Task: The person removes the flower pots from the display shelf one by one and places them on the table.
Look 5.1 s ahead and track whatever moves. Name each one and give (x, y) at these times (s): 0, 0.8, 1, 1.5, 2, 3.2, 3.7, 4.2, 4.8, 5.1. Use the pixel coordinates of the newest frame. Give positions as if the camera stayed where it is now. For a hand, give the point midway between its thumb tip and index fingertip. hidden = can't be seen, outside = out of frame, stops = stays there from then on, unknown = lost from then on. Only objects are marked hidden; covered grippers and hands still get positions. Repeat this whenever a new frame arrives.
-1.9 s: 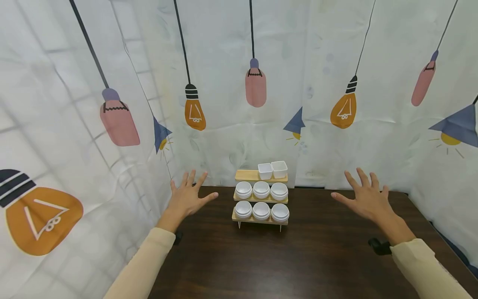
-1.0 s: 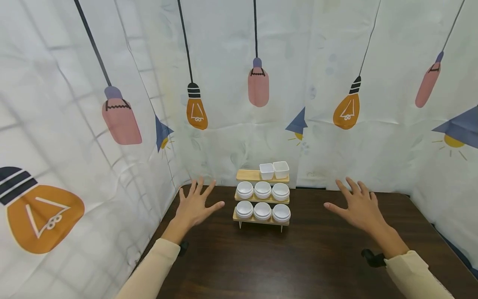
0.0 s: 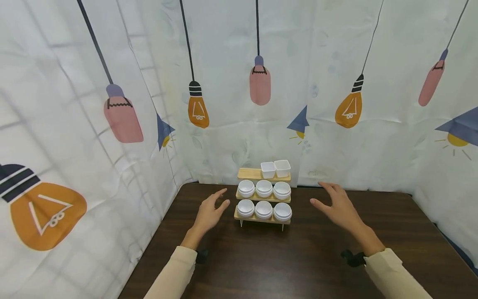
square white flower pot: (282, 168) (282, 168) (282, 168) (282, 168) (283, 168) (282, 167) (285, 168) (288, 170) (292, 171) (295, 172)
left hand: (220, 196) (223, 195) (224, 195) (228, 194) (229, 193) stops
right hand: (310, 192) (290, 176) (287, 174) (282, 167) (278, 164) (276, 165) (277, 165) (281, 166) (286, 167) (288, 168)

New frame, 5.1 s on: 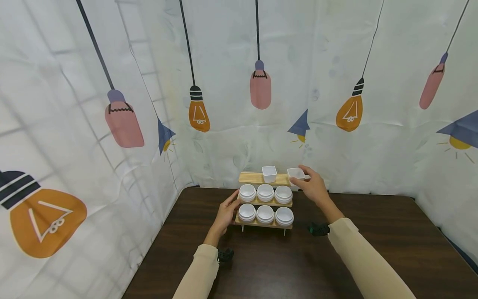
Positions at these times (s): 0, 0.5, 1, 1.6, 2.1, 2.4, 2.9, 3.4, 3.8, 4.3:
square white flower pot: (296, 175) (303, 177) (306, 182) (308, 192) (309, 196) stops
right hand: (289, 172) (297, 173) (301, 179) (303, 189) (304, 193) (305, 195) stops

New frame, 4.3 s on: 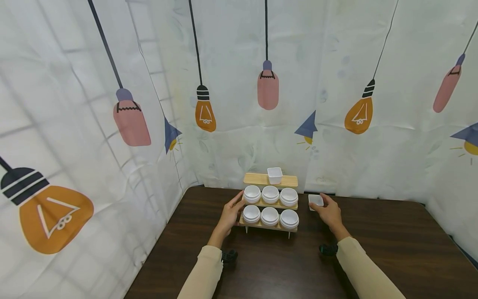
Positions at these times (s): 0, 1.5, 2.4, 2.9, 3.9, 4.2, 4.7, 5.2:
right hand: (311, 201) (310, 197) (311, 197) (313, 197) (308, 196) (303, 193) (292, 185) (282, 178)

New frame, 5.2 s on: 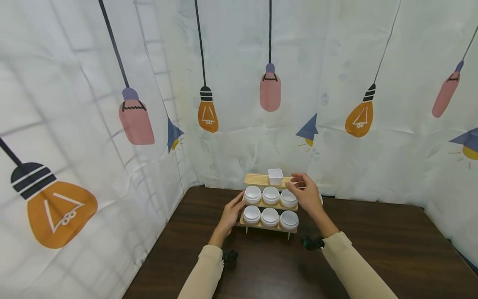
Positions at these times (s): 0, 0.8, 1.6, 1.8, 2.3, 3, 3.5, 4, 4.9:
square white flower pot: (276, 176) (276, 176) (276, 176) (276, 176) (276, 175) (276, 175) (279, 175) (282, 174) (289, 176)
right hand: (282, 179) (275, 173) (270, 174) (270, 174) (268, 174) (270, 174) (272, 173) (274, 172) (282, 174)

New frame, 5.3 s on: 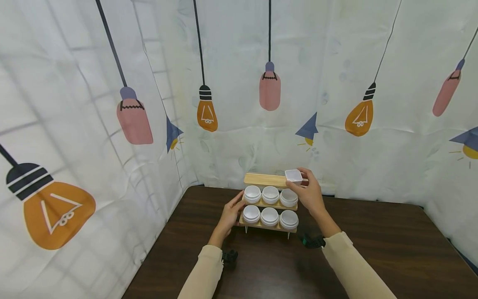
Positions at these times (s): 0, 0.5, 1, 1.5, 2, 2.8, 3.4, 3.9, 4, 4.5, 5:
square white flower pot: (294, 178) (298, 182) (305, 186) (311, 191) (318, 196) (331, 203) (336, 206) stops
right hand: (286, 175) (291, 179) (297, 183) (304, 189) (312, 194) (324, 201) (332, 204) stops

